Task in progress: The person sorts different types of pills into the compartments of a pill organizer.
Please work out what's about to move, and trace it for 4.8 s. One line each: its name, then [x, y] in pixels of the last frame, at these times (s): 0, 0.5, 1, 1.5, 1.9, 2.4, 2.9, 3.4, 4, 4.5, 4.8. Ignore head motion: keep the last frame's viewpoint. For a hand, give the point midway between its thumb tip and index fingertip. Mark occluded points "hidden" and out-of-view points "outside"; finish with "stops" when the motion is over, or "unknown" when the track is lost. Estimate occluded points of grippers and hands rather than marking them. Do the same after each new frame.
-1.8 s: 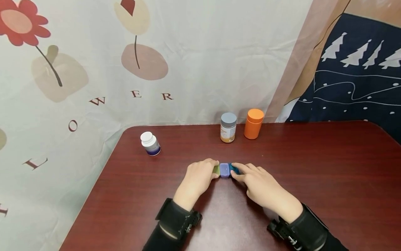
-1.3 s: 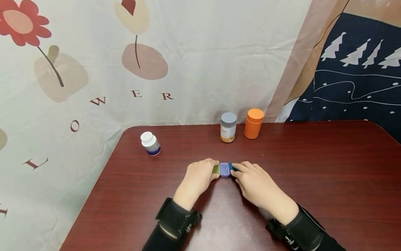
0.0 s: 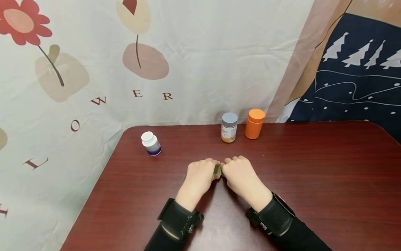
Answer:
gray pill bottle with label: [229, 132] [229, 132] [229, 132] [229, 132] [229, 132] [227, 132] [228, 133] [243, 145] [240, 186] [225, 203] [225, 204]
gray bottle cap: [230, 119] [230, 119] [230, 119] [230, 119] [230, 119] [227, 118] [228, 119] [247, 134] [244, 175] [225, 195] [225, 196]
left hand: [221, 172] [221, 171] [221, 171] [221, 171] [221, 171] [222, 171] [221, 171] [221, 171] [221, 170] [210, 167] [213, 179]
right hand: [228, 171] [225, 160] [228, 155] [226, 156] [226, 147] [228, 117] [228, 120] [245, 133] [239, 174] [219, 196] [220, 197]

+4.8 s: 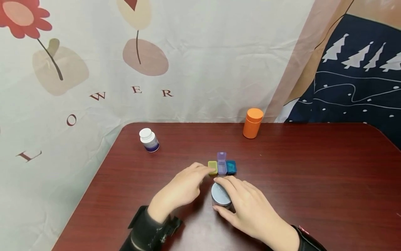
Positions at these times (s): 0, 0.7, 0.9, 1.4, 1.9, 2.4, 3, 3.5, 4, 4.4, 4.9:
gray pill bottle with label: [221, 202] [227, 194] stops
gray bottle cap: [221, 194] [228, 183] stops
left hand: [210, 177] [237, 193] stops
right hand: [215, 195] [223, 186] [224, 188] [223, 188] [223, 187] [225, 187] [227, 186] [233, 193] [222, 185] [225, 186] [228, 179]

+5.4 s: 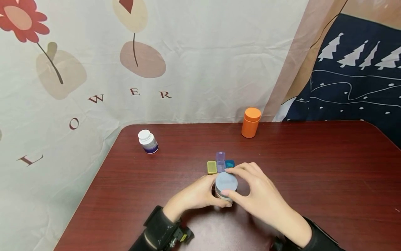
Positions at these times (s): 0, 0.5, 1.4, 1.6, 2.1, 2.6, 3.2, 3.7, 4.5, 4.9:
gray bottle cap: [226, 183] [227, 182] [226, 183] [226, 182] [227, 181] [227, 181] [227, 182] [240, 178] [260, 185] [263, 189]
right hand: [224, 183] [221, 185] [225, 183] [226, 182] [227, 188] [222, 184] [225, 183] [235, 179] [266, 193] [266, 193]

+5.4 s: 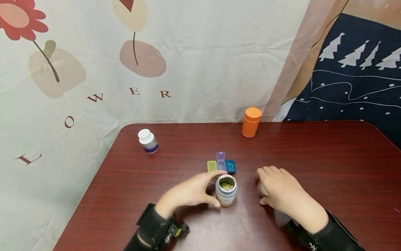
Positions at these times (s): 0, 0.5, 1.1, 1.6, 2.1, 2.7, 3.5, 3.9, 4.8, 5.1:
gray pill bottle with label: [226, 193] [226, 192] [234, 174] [235, 149] [233, 158] [232, 159] [231, 159] [230, 158] [237, 157] [238, 154]
small yellow pills: [227, 186] [227, 186] [233, 169] hidden hidden hidden hidden hidden [221, 164] [221, 164]
left hand: [226, 190] [209, 164] [216, 168] stops
right hand: [260, 194] [226, 194] [233, 177] [234, 150] [234, 159] [234, 157] [234, 155] [233, 154] [239, 157] [240, 154]

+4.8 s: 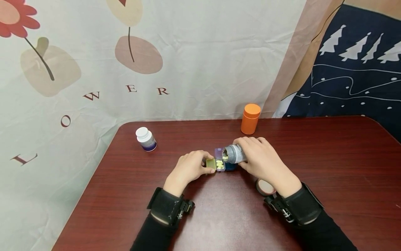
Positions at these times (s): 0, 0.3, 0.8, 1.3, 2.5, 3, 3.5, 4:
gray pill bottle with label: [236, 154] [237, 151] [228, 167] [223, 178] stops
gray bottle cap: [265, 187] [265, 187] hidden hidden [263, 186] [266, 187] [258, 178] [244, 157]
left hand: [216, 166] [216, 166] [216, 166] [215, 165] [223, 182] [231, 182] stops
right hand: [239, 154] [239, 151] [227, 169] [221, 180] [255, 190] [269, 192] [255, 179] [245, 164]

